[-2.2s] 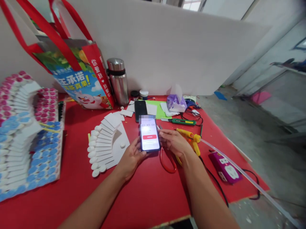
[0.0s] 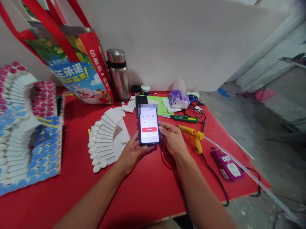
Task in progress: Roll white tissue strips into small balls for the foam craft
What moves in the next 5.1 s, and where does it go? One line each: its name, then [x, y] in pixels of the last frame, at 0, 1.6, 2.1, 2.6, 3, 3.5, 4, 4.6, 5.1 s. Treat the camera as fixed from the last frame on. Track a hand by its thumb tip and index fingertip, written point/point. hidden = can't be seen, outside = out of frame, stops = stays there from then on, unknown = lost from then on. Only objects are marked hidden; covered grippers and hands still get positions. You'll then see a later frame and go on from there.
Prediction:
smartphone with white timer screen: [149, 125] [152, 123] [155, 108] [157, 101] stops
red and yellow handled scissors: [167, 156] [167, 156] [167, 156] [167, 156] [167, 156] [167, 156] [167, 156] [168, 139] [168, 139]
left hand: [150, 145]/[144, 126] [152, 145]/[147, 130] [151, 143]/[152, 151] [151, 142]/[154, 151] [152, 143]/[157, 150] [152, 143]/[158, 150] [154, 145]/[159, 152] stops

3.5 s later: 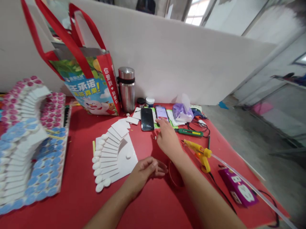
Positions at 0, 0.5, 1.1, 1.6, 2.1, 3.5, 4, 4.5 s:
red and yellow handled scissors: [174, 173] [174, 173] [175, 155] stops
left hand: [159, 160]/[164, 168] [161, 162]/[166, 170] [162, 164]/[166, 171] [162, 164]/[166, 171] [161, 166]/[162, 170] [155, 155]/[149, 145] [158, 158]/[150, 143] [148, 154]/[152, 143]
right hand: [162, 132]/[155, 120] [179, 159]/[174, 155] [175, 164]/[176, 161] [175, 164]/[172, 160] [171, 164]/[169, 163] [167, 125]/[170, 121] [174, 115]/[191, 110] unknown

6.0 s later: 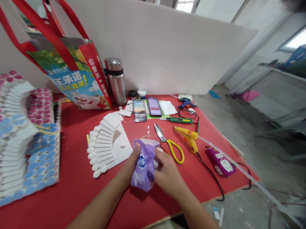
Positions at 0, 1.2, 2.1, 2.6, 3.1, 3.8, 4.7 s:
purple tissue pack: [144, 164] [143, 157] [138, 173] [135, 186] [140, 160] [144, 139] [169, 101]
white tissue sheet: hidden [161, 152] [201, 123] [160, 125] [142, 131] hidden [140, 133]
white tissue sheet: hidden hidden [167, 128] [142, 135] hidden hidden hidden
right hand: [146, 164]/[145, 163] [161, 145]/[163, 151] [212, 119]/[214, 125] [165, 124]/[166, 125] [157, 132]/[153, 127] [148, 151]/[143, 149] [146, 134]/[145, 135]

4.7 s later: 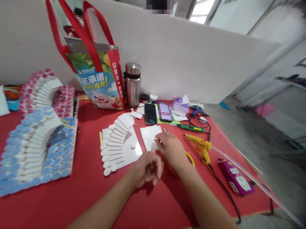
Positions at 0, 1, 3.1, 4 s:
left hand: [153, 147]/[159, 176] [159, 155]/[153, 167] [150, 144]/[146, 129] [141, 138]/[143, 131]
right hand: [157, 138]/[156, 139] [153, 143]/[153, 144] [153, 146]/[154, 149] [163, 144]/[167, 123]

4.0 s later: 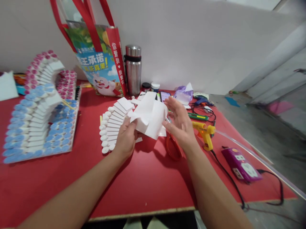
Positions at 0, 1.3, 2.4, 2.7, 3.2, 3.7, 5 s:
white tissue sheet: [150, 116] [152, 130] [157, 138] [155, 134] [163, 135] [164, 133] [164, 138]
left hand: [139, 117]/[142, 113] [153, 130]/[152, 146] [148, 124]/[145, 113] [142, 121]/[140, 111] [147, 124]/[144, 116] [144, 121]/[144, 119] [150, 125]/[149, 120]
right hand: [161, 122]/[167, 100] [168, 110]/[158, 117] [161, 123]/[159, 119] [159, 129]/[158, 122] [164, 128]/[167, 124] [169, 129]/[165, 122] [164, 126]/[162, 121]

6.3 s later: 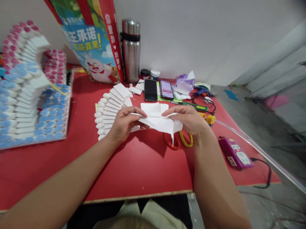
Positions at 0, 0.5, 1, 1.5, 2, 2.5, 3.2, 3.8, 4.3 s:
white tissue sheet: [160, 123] [166, 138] [163, 132] [163, 138] [171, 138] [172, 138] [166, 140] stops
left hand: [142, 115]/[145, 116] [151, 121]/[152, 118] [150, 117]/[152, 115] [153, 124]/[153, 122] [153, 122]/[151, 122] [150, 122]/[151, 123] [146, 111]/[149, 120] [150, 122]/[147, 128] [145, 111]/[147, 122]
right hand: [167, 117]/[164, 114] [184, 115]/[163, 115] [158, 130]/[146, 119] [151, 120]/[145, 114] [148, 123]/[153, 128] [151, 120]/[154, 126] stops

